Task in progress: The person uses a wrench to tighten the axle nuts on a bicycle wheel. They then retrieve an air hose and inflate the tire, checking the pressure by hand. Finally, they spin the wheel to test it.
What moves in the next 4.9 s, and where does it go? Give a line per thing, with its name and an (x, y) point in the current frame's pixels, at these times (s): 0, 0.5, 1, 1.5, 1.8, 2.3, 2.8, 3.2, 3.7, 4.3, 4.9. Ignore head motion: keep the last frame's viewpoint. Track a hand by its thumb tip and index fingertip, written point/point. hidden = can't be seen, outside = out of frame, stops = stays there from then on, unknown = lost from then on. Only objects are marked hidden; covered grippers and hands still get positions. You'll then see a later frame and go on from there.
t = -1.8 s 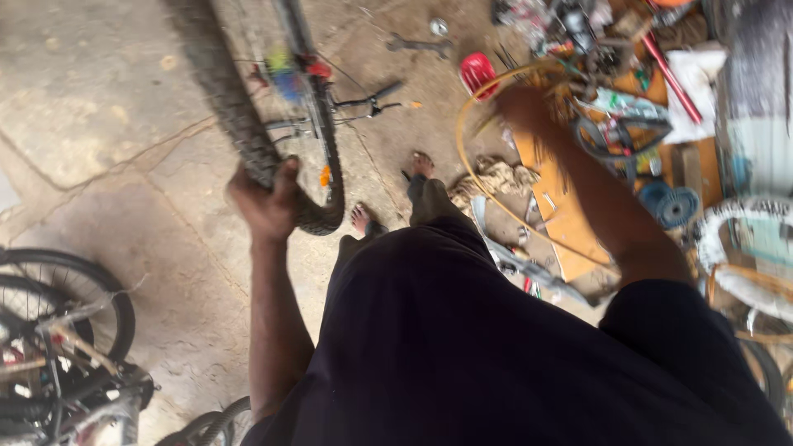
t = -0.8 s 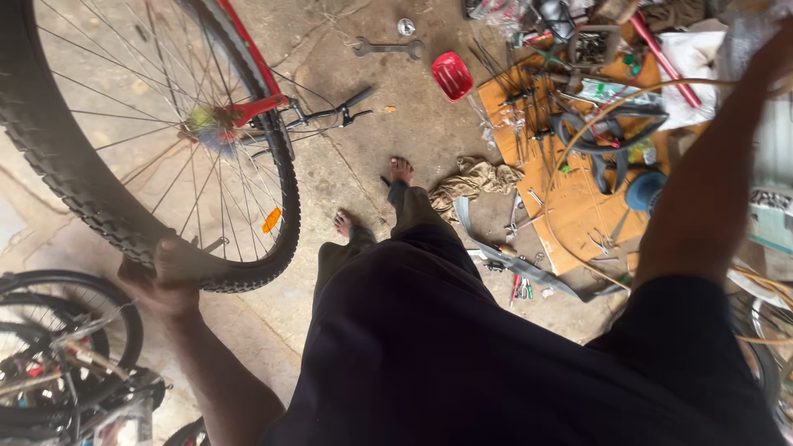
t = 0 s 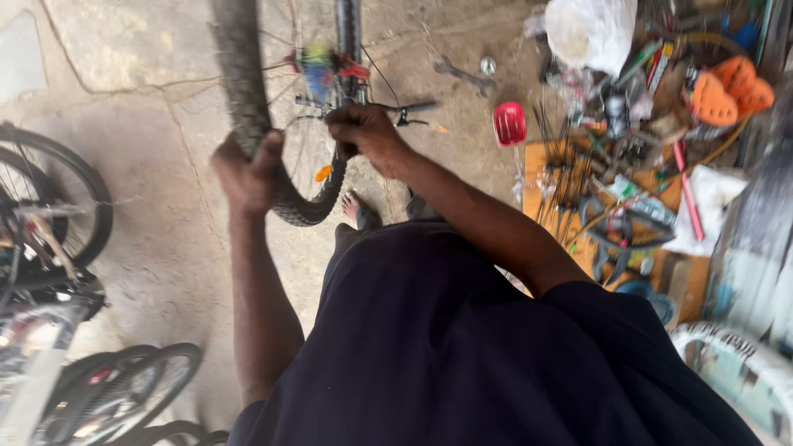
bicycle wheel with knobby tire: (297, 72) (298, 61) (297, 54) (297, 41) (300, 71) (297, 88) (299, 79) (300, 69) (300, 69) (314, 76) (307, 84)
metal ring wrench: hidden hidden hidden hidden hidden hidden (301, 171) (325, 171) (309, 263) (406, 338) (411, 335)
left hand: (277, 133)/(270, 145) (288, 155)/(265, 157) (294, 167)/(277, 165) (291, 166)/(266, 154) (299, 168)/(259, 154) (300, 193)/(281, 166) (303, 201)/(283, 172) (263, 233)/(246, 217) (239, 193)/(228, 179) (276, 129)/(292, 126) (290, 166)/(291, 174)
right hand: (329, 128)/(326, 124) (302, 147)/(302, 153) (297, 155)/(299, 161) (300, 159)/(300, 171) (309, 158)/(313, 174) (293, 172)/(285, 166) (291, 176)/(286, 170) (309, 176)/(309, 175) (307, 275)/(309, 267) (398, 344)/(397, 335) (407, 335)/(403, 328)

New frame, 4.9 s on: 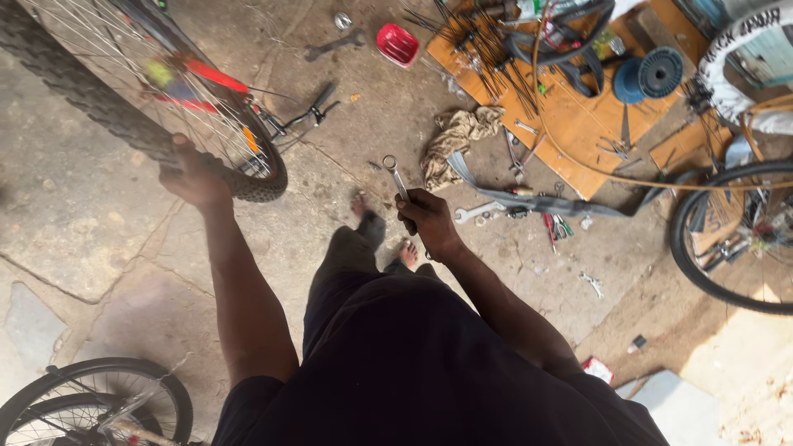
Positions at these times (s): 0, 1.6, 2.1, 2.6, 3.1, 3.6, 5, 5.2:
bicycle wheel with knobby tire: (155, 84) (181, 110) (147, 82) stops
metal ring wrench: (406, 202) (504, 241) (487, 231) (425, 124) (372, 76) outside outside outside
left hand: (176, 137)/(191, 152) (249, 182)/(254, 187) (354, 208)/(346, 209) (356, 182)/(346, 181) (332, 117)/(322, 117) outside outside outside
right hand: (401, 203)/(397, 204) (497, 246)/(491, 245) (484, 224)/(478, 221) (420, 123)/(416, 128) (366, 70)/(364, 78) outside outside outside

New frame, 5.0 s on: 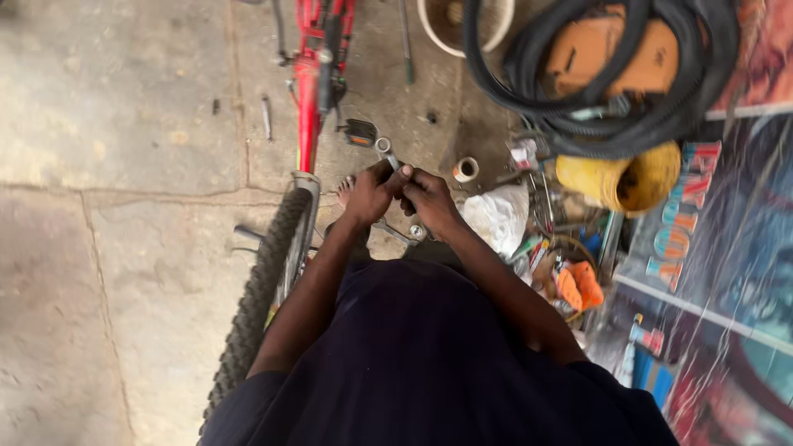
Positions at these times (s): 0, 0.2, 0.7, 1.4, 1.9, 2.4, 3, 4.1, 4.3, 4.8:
bicycle wheel with knobby tire: (263, 304) (263, 304) (263, 304) (275, 339) (279, 343) (256, 363) (211, 361) hidden hidden hidden
metal ring wrench: (399, 171) (350, 160) (351, 124) (301, 125) (291, 126) (268, 164) hidden outside outside outside
left hand: (408, 170)/(405, 180) (362, 144)/(368, 162) (319, 218)/(309, 216) (255, 416)/(245, 410) outside/(210, 424) outside outside outside outside outside
right hand: (405, 187)/(398, 189) (362, 174)/(362, 181) (321, 131)/(329, 130) (304, 134)/(296, 121) (298, 147)/(303, 124) (272, 184)/(277, 162) (268, 211)/(261, 203) outside outside outside

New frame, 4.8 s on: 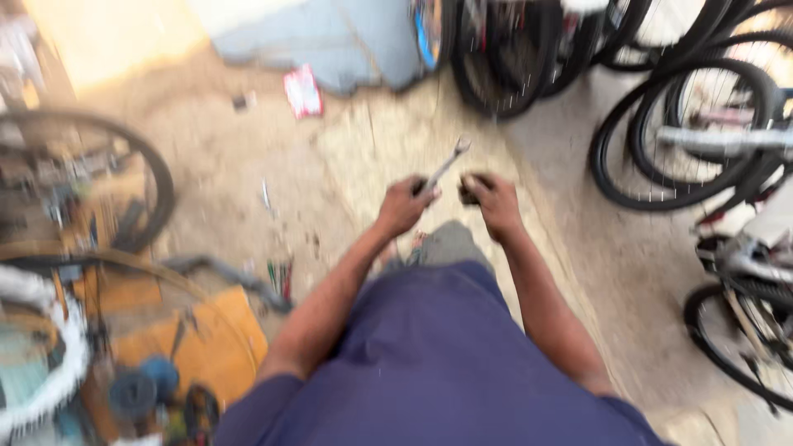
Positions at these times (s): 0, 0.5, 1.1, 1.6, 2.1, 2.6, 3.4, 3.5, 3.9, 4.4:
metal ring wrench: (436, 175) outside outside outside outside outside (558, 277) (573, 304) (685, 443) outside
long wooden-handled screwdriver: hidden outside outside outside outside outside (456, 286) (448, 305) (549, 412) outside
left hand: (435, 191)/(429, 194) outside outside outside outside outside (539, 272)/(553, 299) (555, 302)/(565, 321) (666, 442)/outside outside
right hand: (468, 183)/(463, 182) outside outside outside outside (417, 6)/(440, 16) (462, 278)/(466, 288) (468, 297)/(469, 304) (555, 382)/(555, 387) outside

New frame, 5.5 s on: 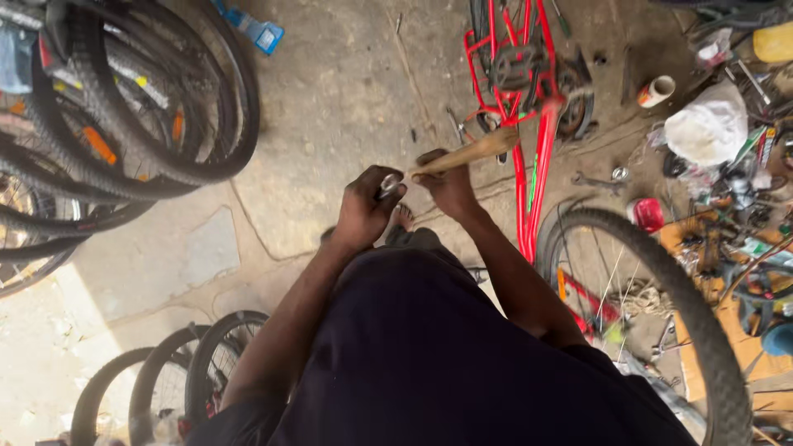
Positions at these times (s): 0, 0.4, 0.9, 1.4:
metal ring wrench: (388, 187) outside outside outside
long wooden-handled screwdriver: (477, 150) outside outside outside
left hand: (399, 192)/(398, 178) outside outside outside
right hand: (414, 179)/(421, 167) outside outside outside

